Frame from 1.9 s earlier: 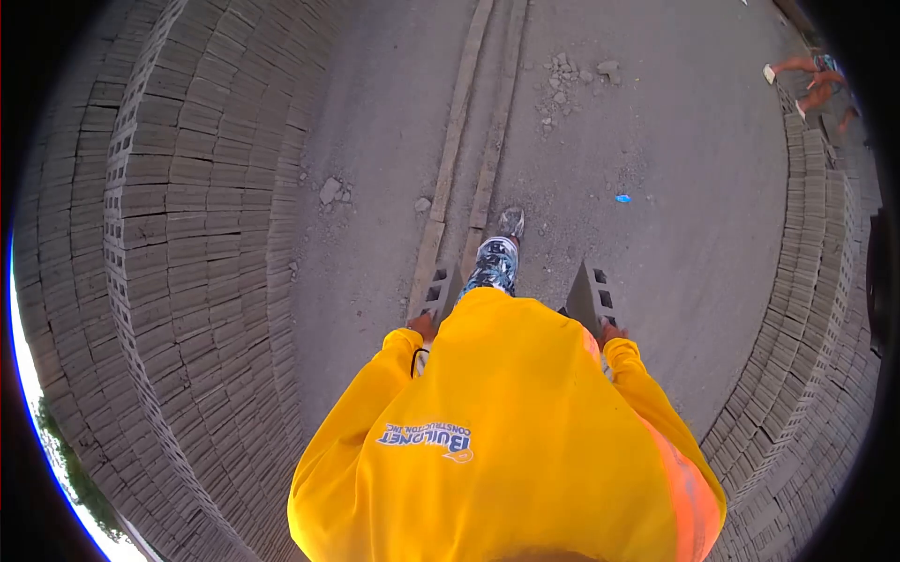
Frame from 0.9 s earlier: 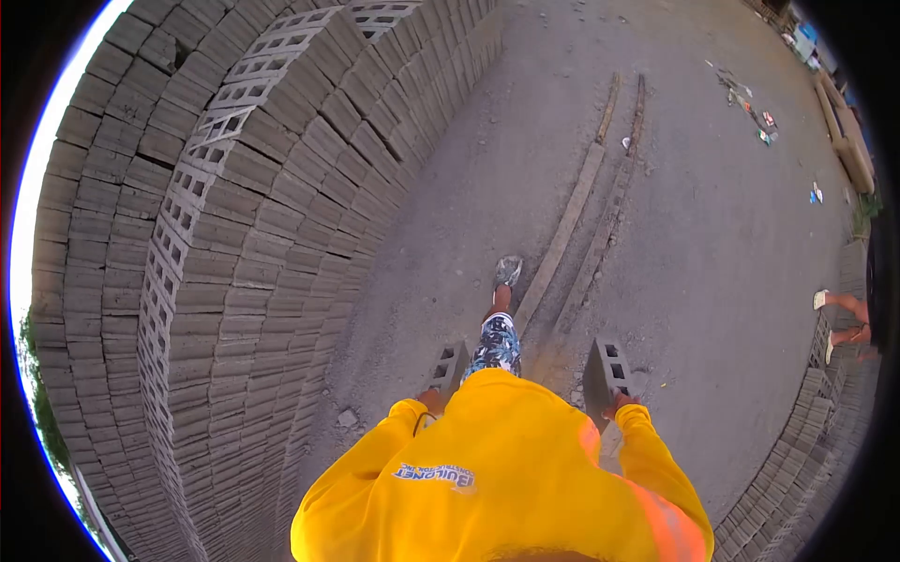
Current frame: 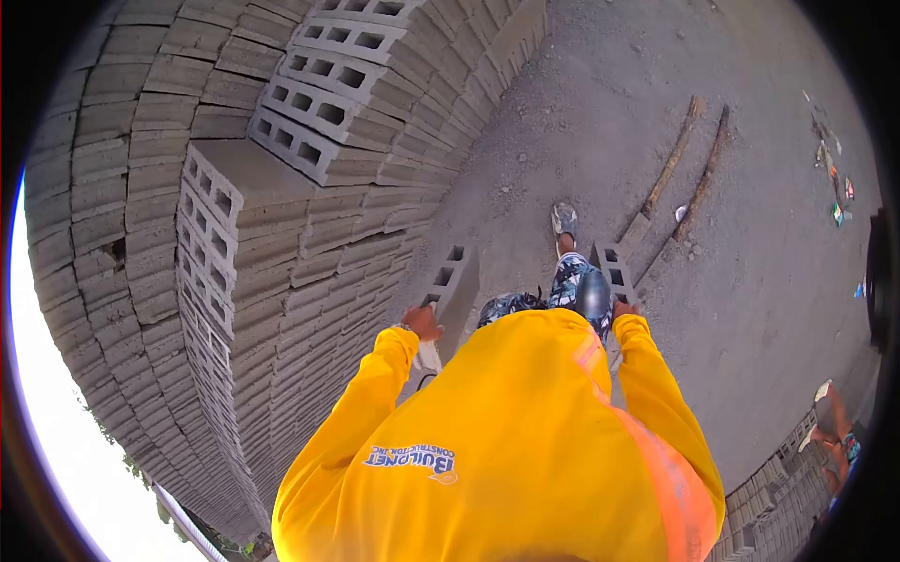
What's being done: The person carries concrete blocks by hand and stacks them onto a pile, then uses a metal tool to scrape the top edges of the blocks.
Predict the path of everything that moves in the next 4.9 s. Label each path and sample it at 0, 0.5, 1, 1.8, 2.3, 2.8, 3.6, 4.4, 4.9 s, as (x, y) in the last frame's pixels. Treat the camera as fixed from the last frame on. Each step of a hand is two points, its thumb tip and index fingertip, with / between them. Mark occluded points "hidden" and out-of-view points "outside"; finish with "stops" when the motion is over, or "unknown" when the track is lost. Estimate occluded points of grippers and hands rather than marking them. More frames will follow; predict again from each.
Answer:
gray hollow concrete block: (447, 292) (479, 245) (492, 240) (523, 230) (440, 265) (231, 152) (225, 148) (236, 150) (229, 154)
gray hollow concrete block: (613, 281) (625, 181) (568, 112) (533, 116) hidden hidden hidden hidden hidden
left hand: (443, 331)/(429, 312) (481, 278)/(463, 263) (507, 267)/(485, 254) (553, 249)/(521, 239) (527, 323)/(473, 312) (252, 155)/(222, 158) (241, 144)/(216, 150) (247, 144)/(219, 148) (482, 259)/(474, 263)
right hand: (604, 320)/(611, 303) (640, 208)/(636, 185) (588, 132)/(583, 129) (515, 204)/(515, 193) (404, 234)/(405, 222) (210, 135)/(208, 132) (207, 139)/(203, 136) (216, 143)/(205, 140) (430, 83)/(436, 77)

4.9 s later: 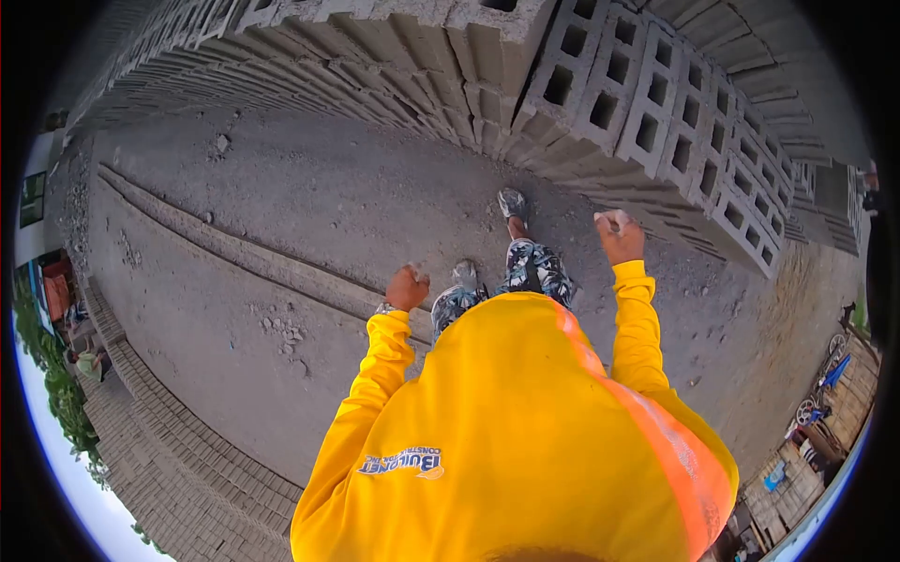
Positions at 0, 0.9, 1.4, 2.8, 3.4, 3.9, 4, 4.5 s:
gray hollow concrete block: hidden (574, 280) (573, 272) (438, 365) outside outside outside (582, 7)
left hand: (425, 275)/(418, 264) (582, 296)/(573, 282) (579, 298)/(570, 283) (433, 457)/(437, 417) (630, 128)/(658, 65) (621, 65)/(631, 15) (621, 64)/(627, 10) (482, 218)/(461, 203)
right hand: (601, 223)/(607, 224) (580, 447)/(578, 448) (655, 391)/(651, 394) (452, 329)/(462, 314) outside outside outside outside

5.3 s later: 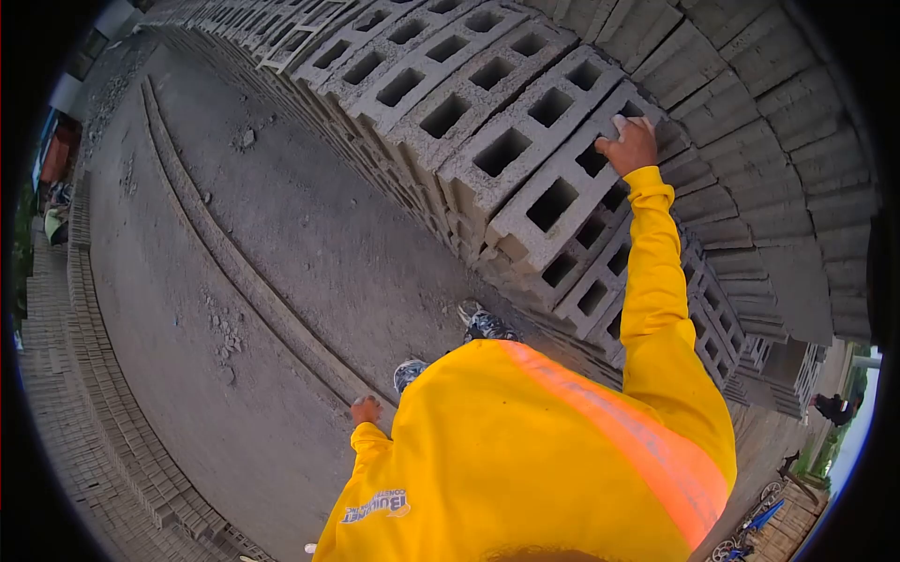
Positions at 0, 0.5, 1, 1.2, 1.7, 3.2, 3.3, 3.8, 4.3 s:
gray hollow concrete block: (584, 176) (595, 155) (595, 155) (595, 155) hidden hidden hidden hidden hidden
left hand: (373, 399)/(376, 399) (294, 373)/(300, 372) (231, 269)/(236, 268) (220, 266)/(225, 267) (189, 256)/(192, 260) (130, 107)/(131, 109) (127, 98)/(129, 99) (126, 92)/(128, 92) (124, 87)/(125, 88)
right hand: (602, 139)/(617, 120) (560, 115)/(561, 112) (220, 156)/(227, 165) (214, 140)/(221, 145) (175, 129)/(179, 132) (164, 66)/(167, 66) (167, 65)/(169, 66) (150, 55)/(152, 55) (140, 53)/(142, 52)

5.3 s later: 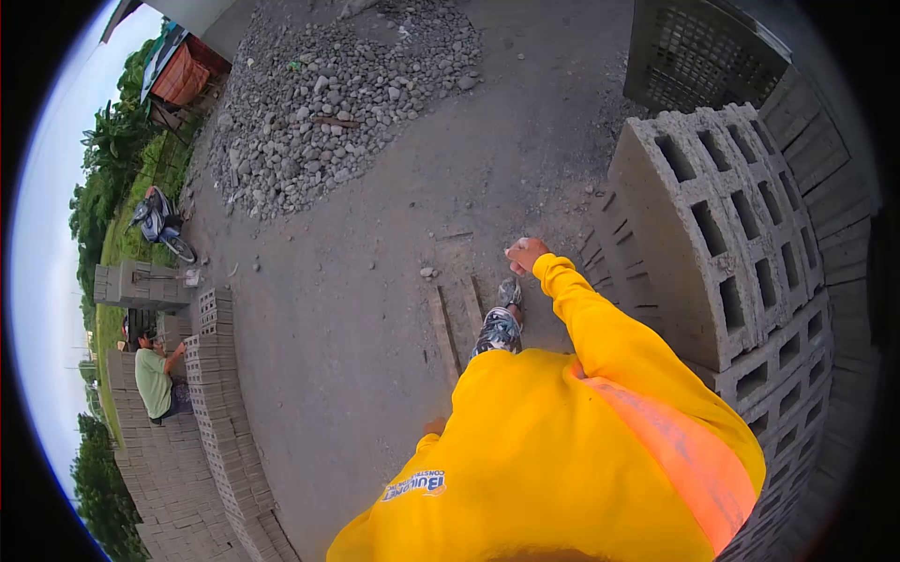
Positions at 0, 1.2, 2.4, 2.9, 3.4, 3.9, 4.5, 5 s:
left hand: (451, 415)/(444, 416) (484, 33)/(481, 37) outside outside outside outside outside outside
right hand: (510, 252)/(514, 256) (576, 7)/(578, 13) outside outside outside outside outside outside

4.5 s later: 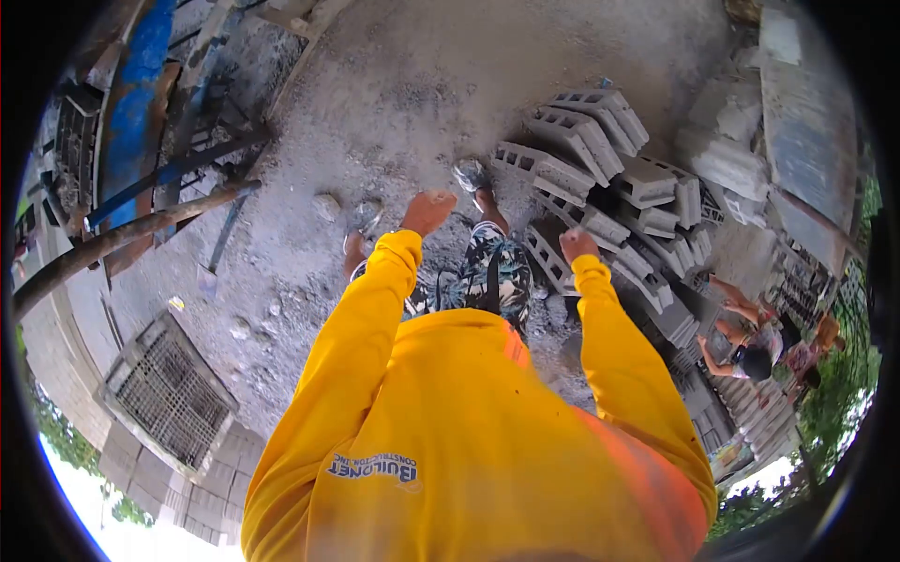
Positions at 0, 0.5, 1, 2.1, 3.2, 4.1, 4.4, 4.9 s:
gray hollow concrete block: (543, 170) (540, 174) (536, 174) (356, 359) (270, 370) (156, 344) (133, 328) (116, 307)
gray hollow concrete block: (577, 142) (564, 129) (564, 129) (403, 215) (137, 334) hidden hidden (70, 279)
left hand: (454, 198)/(449, 199) (553, 149)/(523, 147) (539, 153)/(513, 152) (344, 403)/(329, 386) (236, 404)/(244, 400) (132, 366)/(135, 364) (109, 348)/(114, 345) (96, 321)/(100, 320)
right hand: (562, 235)/(567, 234) (559, 130)/(558, 115) (559, 132)/(558, 120) (430, 244)/(400, 214) (135, 343)/(129, 327) (101, 297)/(100, 282) (83, 290)/(83, 276) (69, 285)/(68, 274)

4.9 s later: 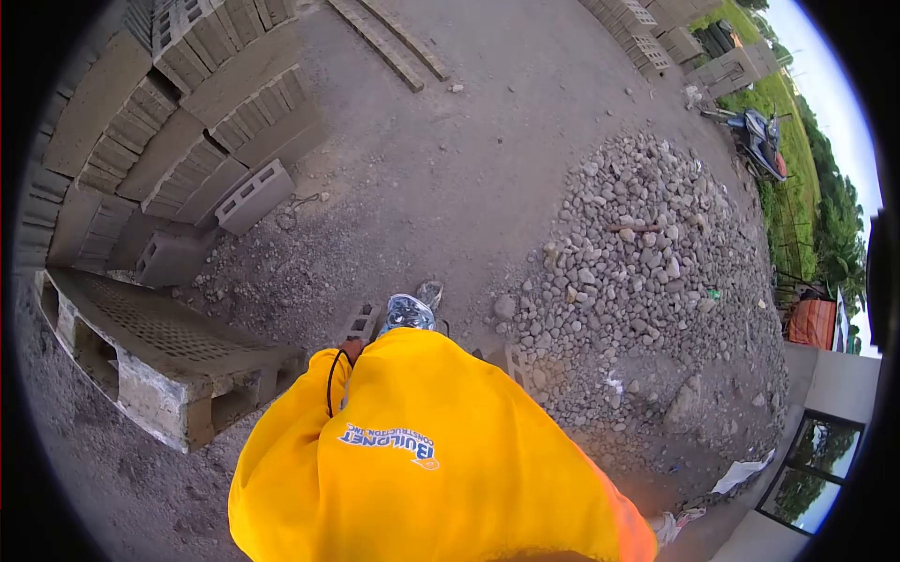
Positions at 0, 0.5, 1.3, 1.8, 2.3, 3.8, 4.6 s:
gray hollow concrete block: (363, 329) (417, 139) (450, 3) outside outside outside outside
gray hollow concrete block: (509, 368) hidden hidden outside outside hidden outside
left hand: (370, 354)/(365, 339) (434, 161)/(420, 147) (467, 6)/(453, 10) outside outside outside outside
right hand: (502, 392)/(518, 385) (557, 202)/(564, 204) (539, 9)/(542, 10) outside outside outside outside

